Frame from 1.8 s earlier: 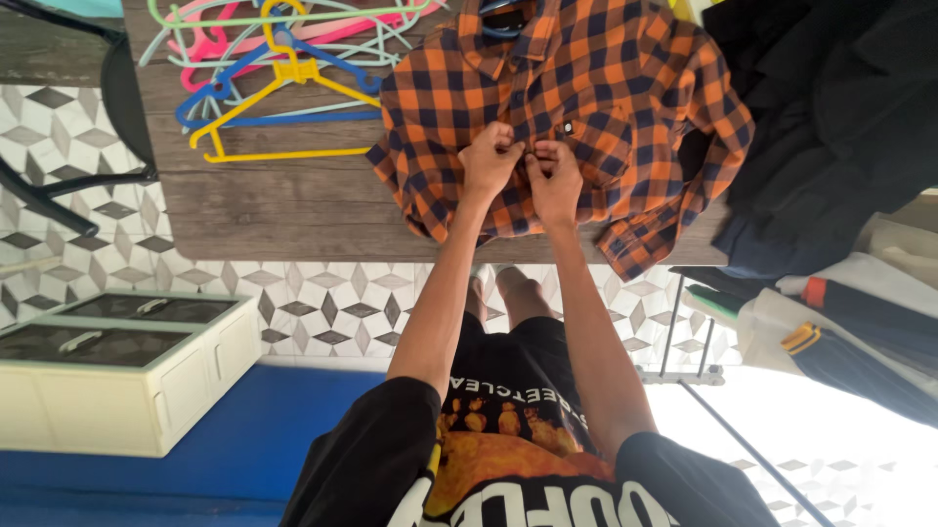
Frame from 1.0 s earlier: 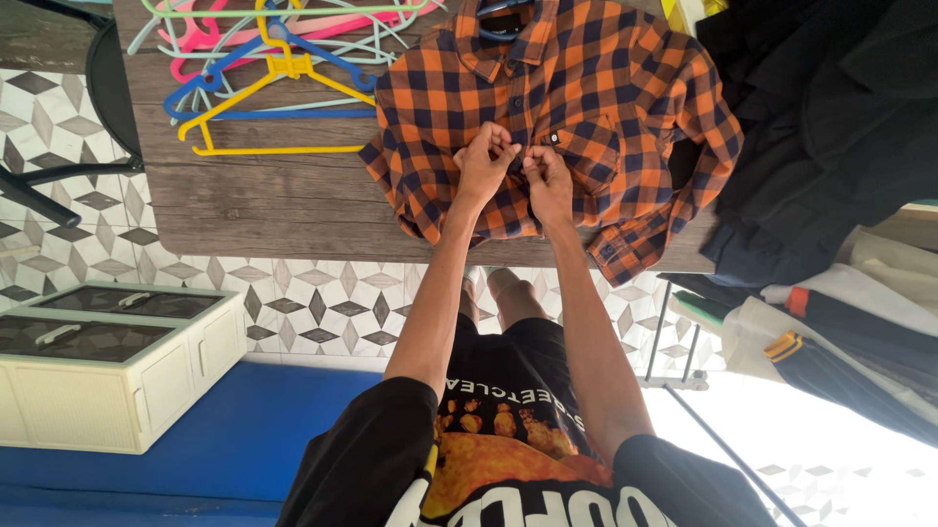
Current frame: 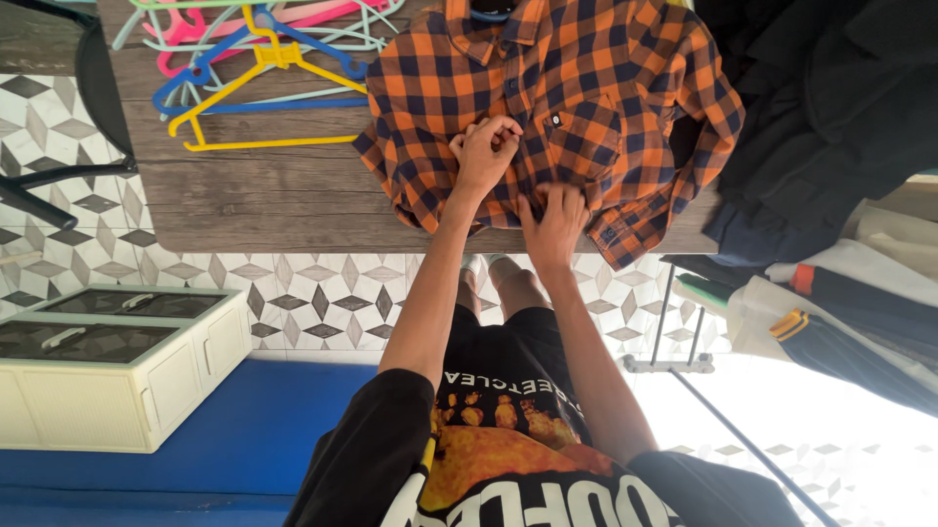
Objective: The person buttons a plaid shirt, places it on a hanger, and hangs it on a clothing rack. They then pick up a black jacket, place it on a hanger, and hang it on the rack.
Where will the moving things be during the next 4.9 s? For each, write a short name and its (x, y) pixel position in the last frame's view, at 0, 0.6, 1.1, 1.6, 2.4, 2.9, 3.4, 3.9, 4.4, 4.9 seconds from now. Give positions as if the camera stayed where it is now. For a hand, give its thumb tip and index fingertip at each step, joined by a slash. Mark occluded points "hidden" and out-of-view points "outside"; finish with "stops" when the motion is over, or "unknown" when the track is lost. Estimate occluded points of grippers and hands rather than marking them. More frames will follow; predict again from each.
orange plaid shirt on a dark blue hanger: (535, 102) (537, 116) (541, 113) (564, 110) (581, 136) (556, 141) (518, 148) (508, 144) stops
left hand: (517, 140)/(519, 137) (516, 144)/(511, 141) (519, 140)/(515, 137) (545, 135)/(533, 142) (552, 145)/(551, 155) (509, 113)/(495, 95) (492, 55)/(482, 47) (484, 54)/(470, 36) (466, 50)/(464, 35) (454, 58)/(458, 52)
right hand: (524, 199)/(539, 190) (540, 212)/(550, 206) (545, 241)/(533, 207) (569, 211)/(559, 202) (566, 22)/(568, 4) (572, 44)/(581, 29) (573, 83)/(623, 56) (602, 89)/(592, 95) (563, 73)/(557, 82) (606, 98)/(602, 87)

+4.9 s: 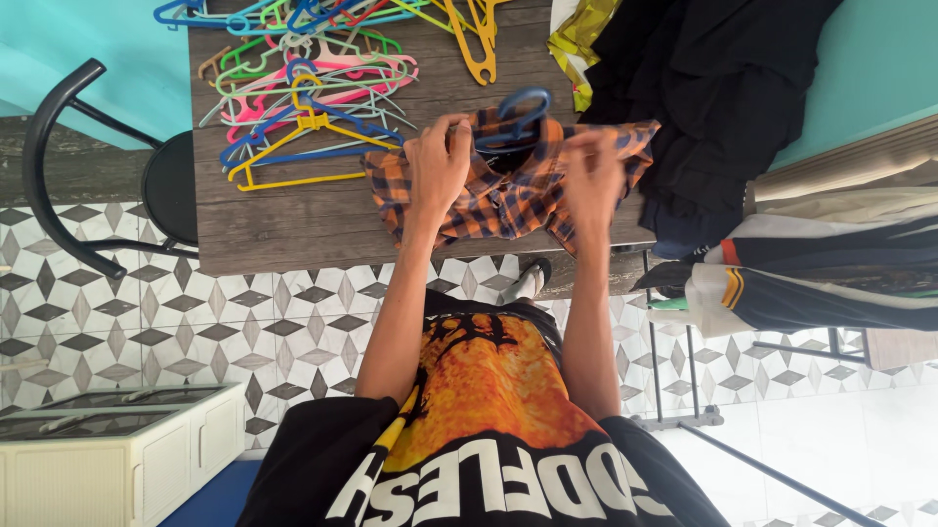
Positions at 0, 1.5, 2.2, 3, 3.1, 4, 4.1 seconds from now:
orange plaid shirt on a dark blue hanger: (507, 187) (513, 170) (508, 172) (519, 182) (522, 180) (671, 275) (684, 287)
left hand: (466, 124)/(468, 123) (487, 142)/(477, 172) (472, 138)/(467, 173) (490, 160)/(484, 178) (489, 162)/(487, 184) (696, 225)/(712, 196) (703, 233)/(719, 201)
right hand: (580, 146)/(575, 140) (530, 148)/(519, 140) (532, 200)/(536, 182) (533, 206)/(551, 203) (535, 206)/(554, 205) (710, 289)/(720, 285) (723, 294)/(732, 292)

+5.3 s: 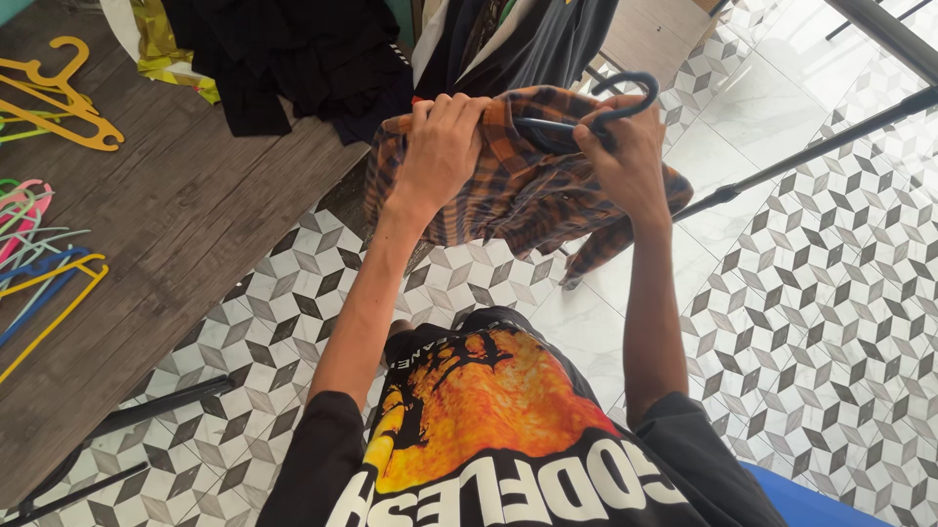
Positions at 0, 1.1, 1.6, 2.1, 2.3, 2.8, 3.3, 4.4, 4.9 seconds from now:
orange plaid shirt on a dark blue hanger: (525, 179) (512, 164) (505, 168) (527, 147) (538, 148) (504, 174) (502, 171) (505, 169) (519, 185)
left hand: (477, 126)/(488, 98) (436, 94)/(426, 71) (464, 108)/(462, 81) (491, 143)/(491, 94) (544, 127)/(532, 90) (536, 93)/(530, 71) (522, 113)/(530, 94) (528, 114)/(544, 87) (476, 125)/(472, 112)
right hand: (574, 133)/(580, 132) (684, 151)/(683, 159) (527, 118)/(523, 145) (545, 128)/(529, 127) (524, 136)/(511, 142) (528, 154)/(501, 174) (551, 121)/(571, 123) (541, 160)/(565, 148) (579, 165)/(584, 142)

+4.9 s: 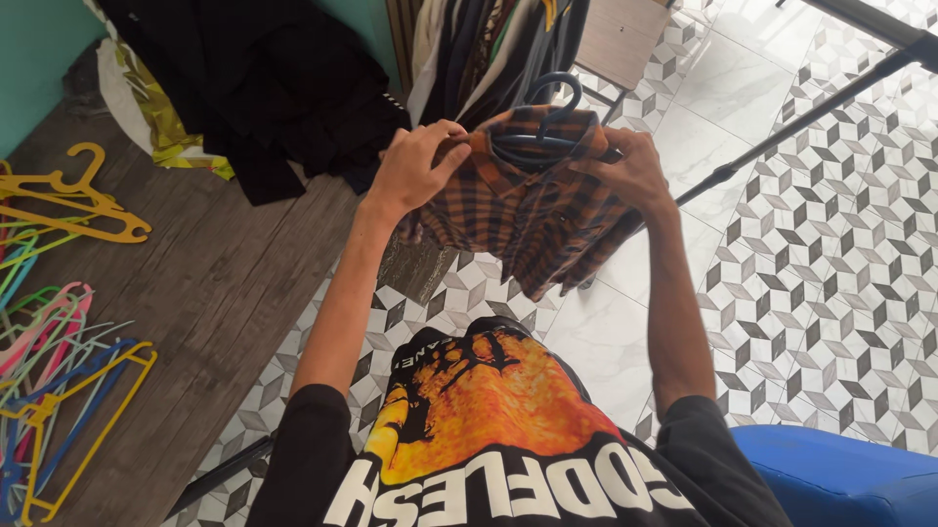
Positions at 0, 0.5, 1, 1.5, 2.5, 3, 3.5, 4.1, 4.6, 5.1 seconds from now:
orange plaid shirt on a dark blue hanger: (519, 198) (515, 207) (520, 208) (548, 198) (576, 197) (571, 172) (573, 163) (562, 186) (567, 200) (575, 185)
left hand: (469, 149)/(462, 137) (498, 171)/(492, 158) (499, 189)/(493, 178) (478, 229)/(464, 201) (483, 280)/(459, 260) (425, 268)/(417, 279) (540, 157)/(544, 125) (563, 151)/(563, 130) (570, 155)/(567, 145) (568, 153)/(562, 146)
right hand: (574, 168)/(574, 146) (557, 151)/(550, 159) (537, 158)/(549, 163) (597, 131)/(599, 136) (629, 112)/(631, 121) (618, 93)/(622, 102) (583, 114)/(587, 122) (597, 136)/(579, 143) (650, 134)/(627, 141) (666, 124)/(649, 120)

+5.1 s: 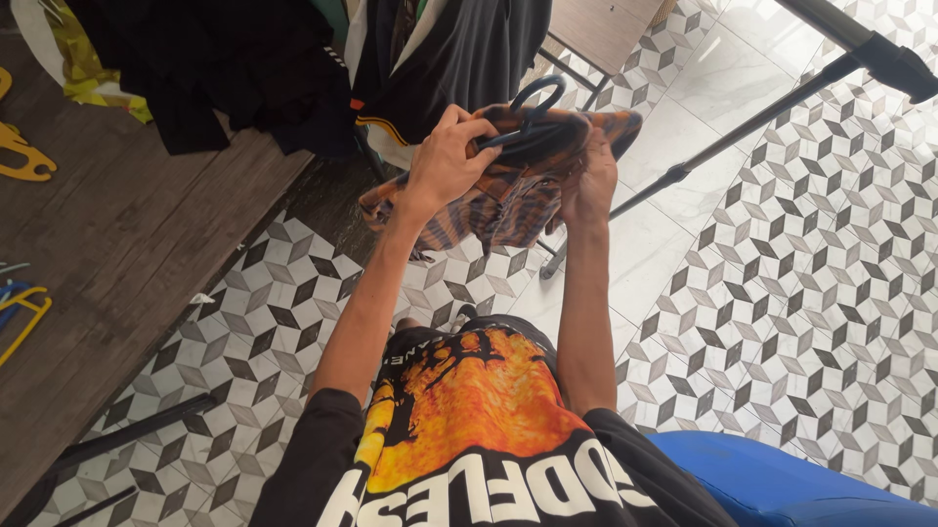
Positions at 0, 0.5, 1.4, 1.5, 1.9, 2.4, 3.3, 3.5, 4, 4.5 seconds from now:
orange plaid shirt on a dark blue hanger: (506, 187) (496, 192) (506, 213) (505, 208) (509, 200) (491, 191) (494, 189) (496, 187) (495, 188) (501, 180)
left hand: (497, 154)/(493, 146) (505, 159)/(502, 147) (491, 178)/(491, 179) (482, 178)/(483, 177) (515, 167)/(506, 165) (494, 140)/(480, 111) (470, 147)/(461, 131) (463, 150)/(458, 141) (446, 136)/(439, 130) (436, 117)/(426, 111)
right hand: (600, 134)/(585, 128) (534, 126)/(537, 127) (522, 123)/(529, 142) (520, 122)/(527, 137) (532, 105)/(538, 118) (518, 111)/(517, 119) (528, 110)/(528, 127) (534, 106)/(532, 119) (627, 154)/(640, 137) (657, 166)/(646, 164)

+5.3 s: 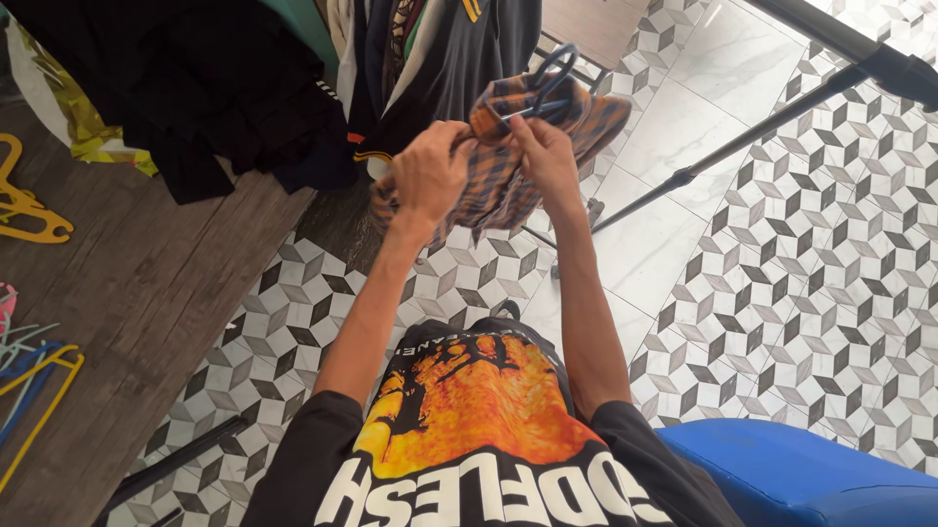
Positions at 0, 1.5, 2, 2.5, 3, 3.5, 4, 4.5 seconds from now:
orange plaid shirt on a dark blue hanger: (501, 167) (548, 144) (524, 156) (514, 159) (507, 142) (505, 142) (497, 141) (508, 144)
left hand: (473, 137)/(466, 132) (434, 237)/(451, 227) (387, 233)/(397, 229) (401, 224)/(393, 215) (432, 175)/(383, 179) (419, 210)/(400, 205) (523, 161)/(500, 145) (516, 176)/(509, 172)
right hand: (518, 117)/(508, 140) (577, 62)/(574, 79) (567, 65)/(562, 83) (557, 72)/(549, 87) (559, 60)/(556, 85) (553, 55)/(549, 78) (535, 67)/(527, 87) (551, 66)/(545, 84)

